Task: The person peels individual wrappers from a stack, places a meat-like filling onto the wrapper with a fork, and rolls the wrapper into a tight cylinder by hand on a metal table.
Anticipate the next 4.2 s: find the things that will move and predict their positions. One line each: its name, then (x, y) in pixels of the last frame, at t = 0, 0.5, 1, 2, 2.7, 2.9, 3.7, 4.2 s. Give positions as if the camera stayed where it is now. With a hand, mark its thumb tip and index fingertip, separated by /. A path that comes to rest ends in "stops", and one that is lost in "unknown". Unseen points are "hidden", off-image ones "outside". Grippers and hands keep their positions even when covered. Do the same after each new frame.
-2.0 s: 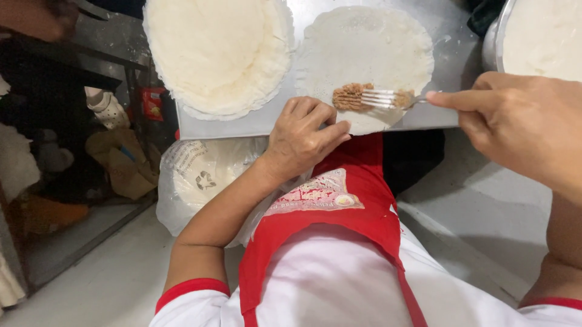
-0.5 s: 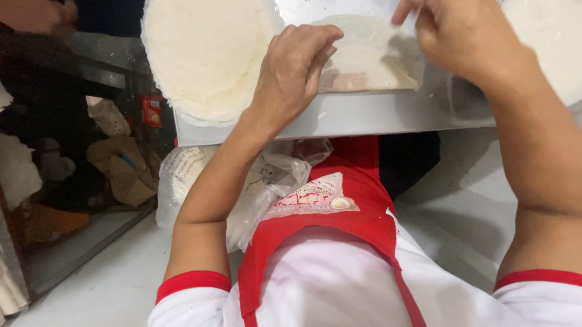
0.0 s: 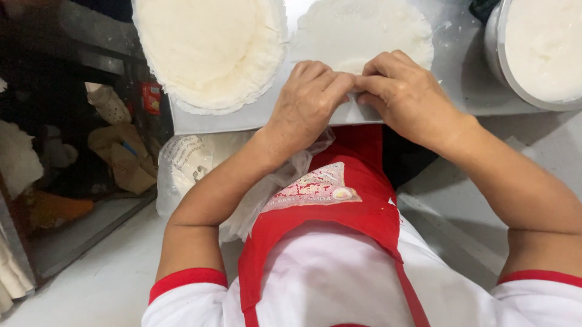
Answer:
thin spring roll wrapper with filling: (362, 45) (360, 50) (345, 44) (352, 50) (351, 46) (349, 43) (353, 43) (354, 48)
left hand: (350, 86)/(346, 90) (349, 73)/(348, 76) (338, 80)/(343, 81) (326, 77)/(337, 81) (337, 79)/(345, 76) (334, 79)/(344, 76) (336, 80)/(350, 71) (341, 71)/(329, 78)
right hand: (362, 96)/(355, 85) (386, 60)/(378, 62) (372, 73)/(359, 55) (546, 70)/(513, 30) (382, 38)/(338, 32) (356, 17)/(337, 6) (417, 35)/(374, 14) (360, 76)/(355, 65)

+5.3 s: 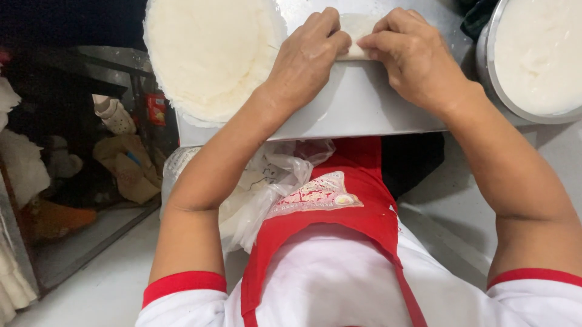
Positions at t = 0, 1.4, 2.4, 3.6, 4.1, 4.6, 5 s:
thin spring roll wrapper with filling: (356, 42) (362, 10) (382, 1) hidden hidden hidden hidden
left hand: (338, 44)/(329, 53) (350, 20)/outside (364, 14)/(391, 1) unknown
right hand: (373, 46)/(360, 45) (384, 14)/outside unknown

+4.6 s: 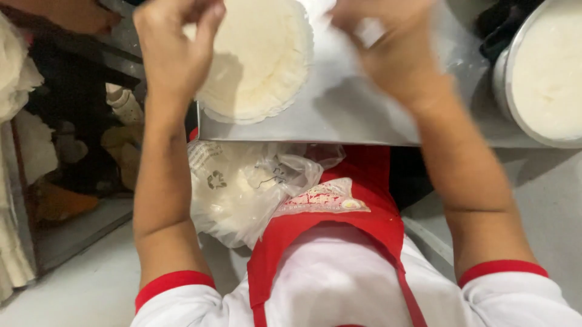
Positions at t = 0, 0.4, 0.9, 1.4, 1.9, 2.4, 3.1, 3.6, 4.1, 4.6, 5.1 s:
thin round wrapper: hidden (243, 53) (242, 52) (254, 39) (297, 42) (377, 64) (383, 63) (384, 62) (385, 63) (391, 65) (378, 75)

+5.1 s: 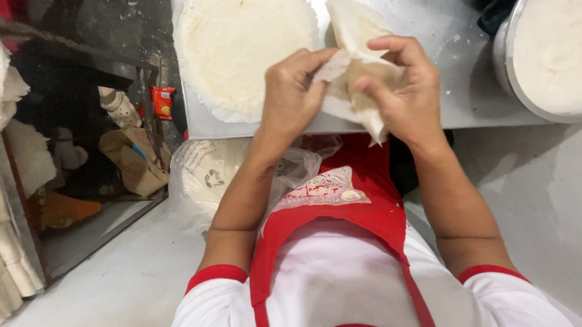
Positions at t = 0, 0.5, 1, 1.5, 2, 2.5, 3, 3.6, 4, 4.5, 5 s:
thin round wrapper: (368, 62) (359, 100) (372, 76) (406, 62) (382, 47) (381, 40) (373, 46) (371, 45) (370, 45) (370, 46) (370, 57)
thin round wrapper: (336, 84) (328, 96) (308, 77) (274, 55) (257, 49) (252, 52) stops
left hand: (323, 75)/(342, 51) (346, 80)/(336, 31) (288, 67)/(305, 43) (226, 28)/(246, 32) outside (299, 68)/(299, 66) (348, 81)/(348, 76) (359, 97)/(345, 72) (360, 92)/(346, 65) (347, 92)/(340, 66) (309, 49)/(300, 27)
right hand: (367, 70)/(375, 45) (358, 77)/(347, 72) (394, 42)/(387, 35) (472, 9)/(462, 1) (420, 38)/(420, 15) (355, 83)/(358, 77) (356, 85)/(359, 67) (362, 81)/(358, 64) (359, 86)/(363, 54) (369, 80)/(374, 49) (368, 115)/(339, 113)

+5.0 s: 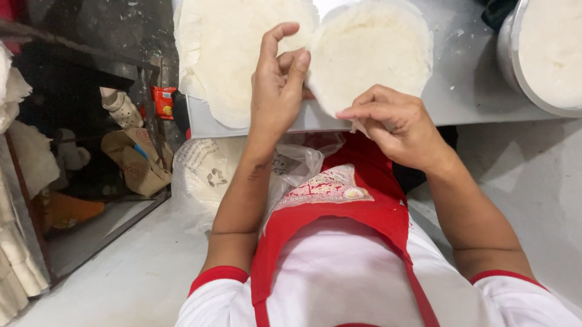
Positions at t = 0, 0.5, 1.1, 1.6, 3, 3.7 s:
thin round wrapper: (369, 60) (374, 67) (379, 72) (367, 68) (403, 58) (378, 63)
thin round wrapper: hidden hidden hidden (328, 81) (171, 98) (231, 44)
left hand: (308, 53)/(299, 30) (317, 55)/(300, 14) (332, 84)/(319, 23) (320, 72)/(319, 26) (154, 87)/(165, 76) (334, 56)/(326, 15)
right hand: (367, 118)/(339, 116) (368, 127)/(342, 134) (350, 84)/(355, 68) (370, 74)/(369, 61) outside/(413, 12) (447, 33)/(468, 2)

